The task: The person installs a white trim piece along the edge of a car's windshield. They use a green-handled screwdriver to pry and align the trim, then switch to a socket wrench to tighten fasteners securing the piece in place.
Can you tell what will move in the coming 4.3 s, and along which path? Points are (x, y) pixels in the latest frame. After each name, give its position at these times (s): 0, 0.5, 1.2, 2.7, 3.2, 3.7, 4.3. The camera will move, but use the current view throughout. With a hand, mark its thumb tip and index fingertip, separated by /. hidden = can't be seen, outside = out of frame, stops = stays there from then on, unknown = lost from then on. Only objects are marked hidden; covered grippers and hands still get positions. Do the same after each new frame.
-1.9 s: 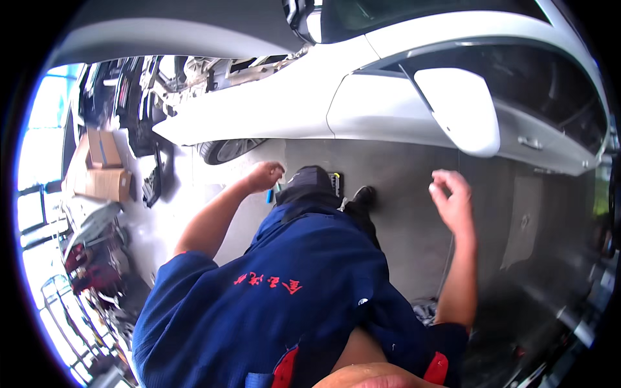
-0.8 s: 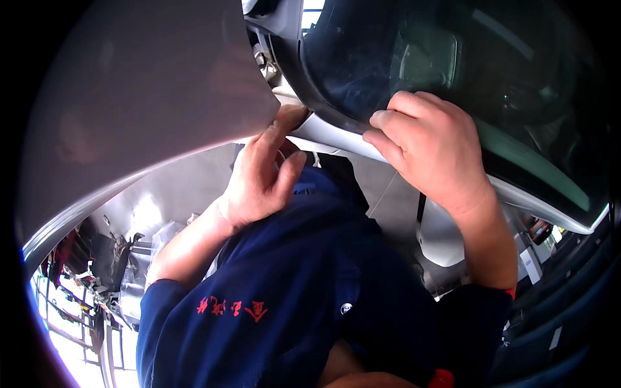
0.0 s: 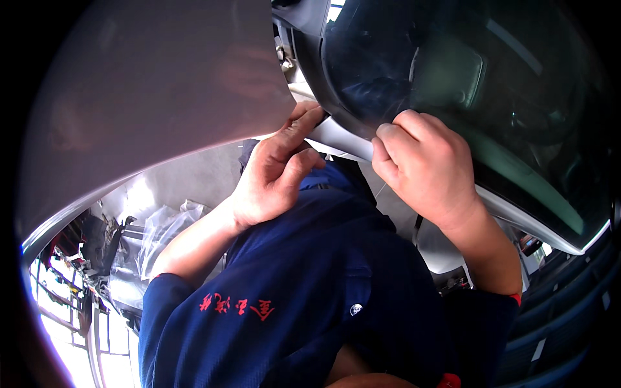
left hand: (305, 151)/(323, 108) (305, 151)/(317, 104) (312, 153)/(327, 106) (323, 143)/(326, 91) (332, 154)/(317, 79) (323, 163)/(322, 86) (366, 139)/(385, 126)
right hand: (386, 142)/(389, 138) (383, 141)/(395, 136) (383, 140)/(391, 132) (300, 18)/(289, 9) (299, 20)/(259, 21) (292, 13)/(270, 15) (442, 175)/(447, 163)

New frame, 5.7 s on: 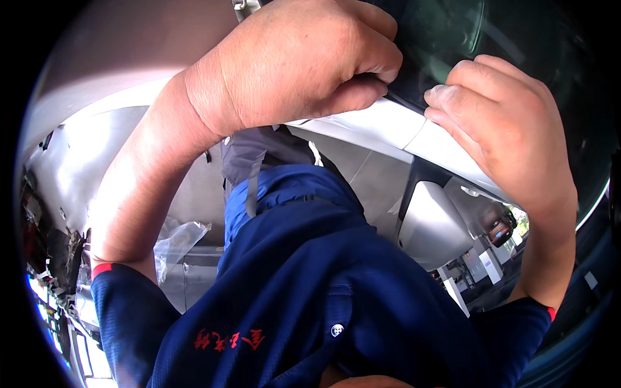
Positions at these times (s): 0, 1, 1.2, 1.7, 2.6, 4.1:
left hand: (382, 91)/(371, 76) (380, 97)/(391, 87) (390, 105)/(407, 95) (368, 91)/(386, 85) (347, 84)/(362, 81) (334, 79)/(349, 70)
right hand: (448, 112)/(451, 96) (442, 122)/(450, 116) (441, 121)/(451, 117) (441, 120)/(449, 117) (437, 116)/(448, 116) (451, 111)/(446, 106)

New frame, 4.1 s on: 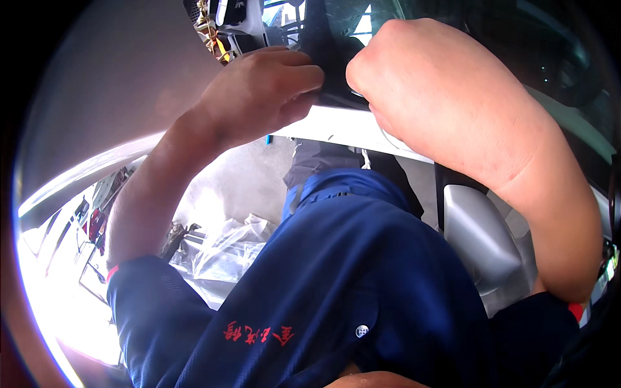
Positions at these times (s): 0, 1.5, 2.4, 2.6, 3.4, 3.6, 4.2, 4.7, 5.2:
left hand: (304, 95)/(309, 84) (346, 109)/(353, 99) (321, 100)/(321, 91) (314, 99)/(317, 90) (323, 95)/(316, 83) (323, 105)/(328, 96) (333, 154)/(354, 102) (356, 168)/(351, 99) (350, 157)/(349, 95)
right hand: (396, 84)/(391, 81) (424, 120)/(433, 113) (364, 97)/(357, 91) (355, 94)/(350, 87) (415, 123)/(406, 105) (418, 138)/(410, 117) (419, 135)/(416, 116) (415, 133)/(411, 111) (419, 125)/(415, 109)

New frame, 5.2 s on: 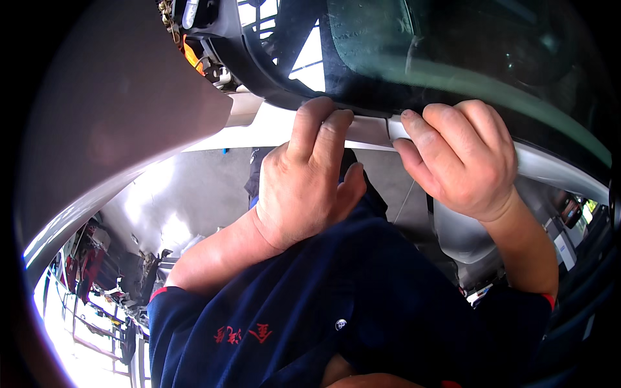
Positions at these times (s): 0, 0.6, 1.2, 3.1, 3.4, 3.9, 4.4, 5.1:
green-handled screwdriver: hidden (230, 136) (230, 136) (230, 136) (230, 136) (237, 148) (266, 231) (371, 343)
left hand: (345, 167)/(345, 106) (284, 205)/(288, 193) (293, 249)/(293, 243) (237, 241)/(238, 239) (231, 229)/(231, 225) (230, 229)/(230, 226) (255, 234)/(257, 227) (309, 267)/(320, 267)
right hand: (417, 132)/(418, 119) (439, 135)/(426, 132) (427, 90)/(416, 76) (283, 186)/(281, 177) (246, 170)/(247, 161) (237, 153)/(238, 148) (264, 231)/(263, 226) (362, 327)/(358, 320)

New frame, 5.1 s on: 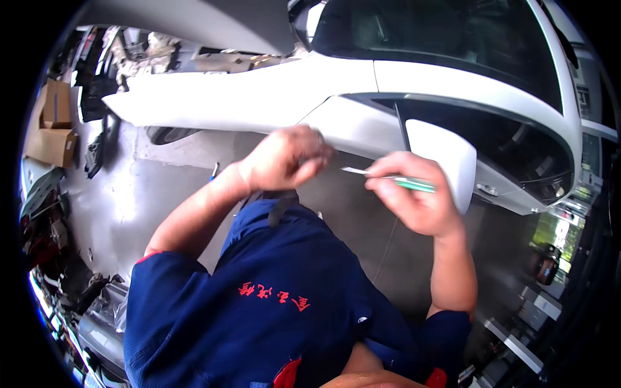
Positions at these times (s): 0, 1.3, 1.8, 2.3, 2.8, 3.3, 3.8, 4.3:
green-handled screwdriver: (398, 180) (390, 34) (386, 32) (385, 33) (384, 29) (390, 24) (396, 29) (390, 26)
left hand: (316, 159)/(328, 154) (345, 66)/(351, 57) (347, 66)/(352, 58) (352, 64)/(356, 57) stops
right hand: (381, 180)/(375, 171) (397, 66)/(395, 59) (393, 65)/(390, 55) (389, 54)/(388, 53) (385, 50)/(386, 50) (396, 51)/(392, 49) (395, 41)/(395, 50) (389, 38)/(390, 47)

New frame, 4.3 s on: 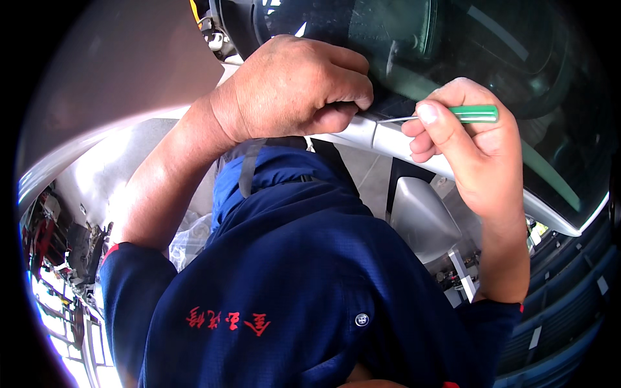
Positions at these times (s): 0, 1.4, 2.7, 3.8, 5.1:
green-handled screwdriver: (446, 115) (438, 94) (386, 120) (378, 119) (409, 113)
left hand: (341, 101)/(351, 98) (339, 100)/(355, 96) (343, 103)/(354, 98) (347, 102)/(355, 88) (297, 87)/(310, 74)
right hand: (430, 98)/(422, 112) (408, 78)/(402, 99) (411, 126)/(414, 122) (411, 133)/(410, 130) (432, 110)/(441, 113)

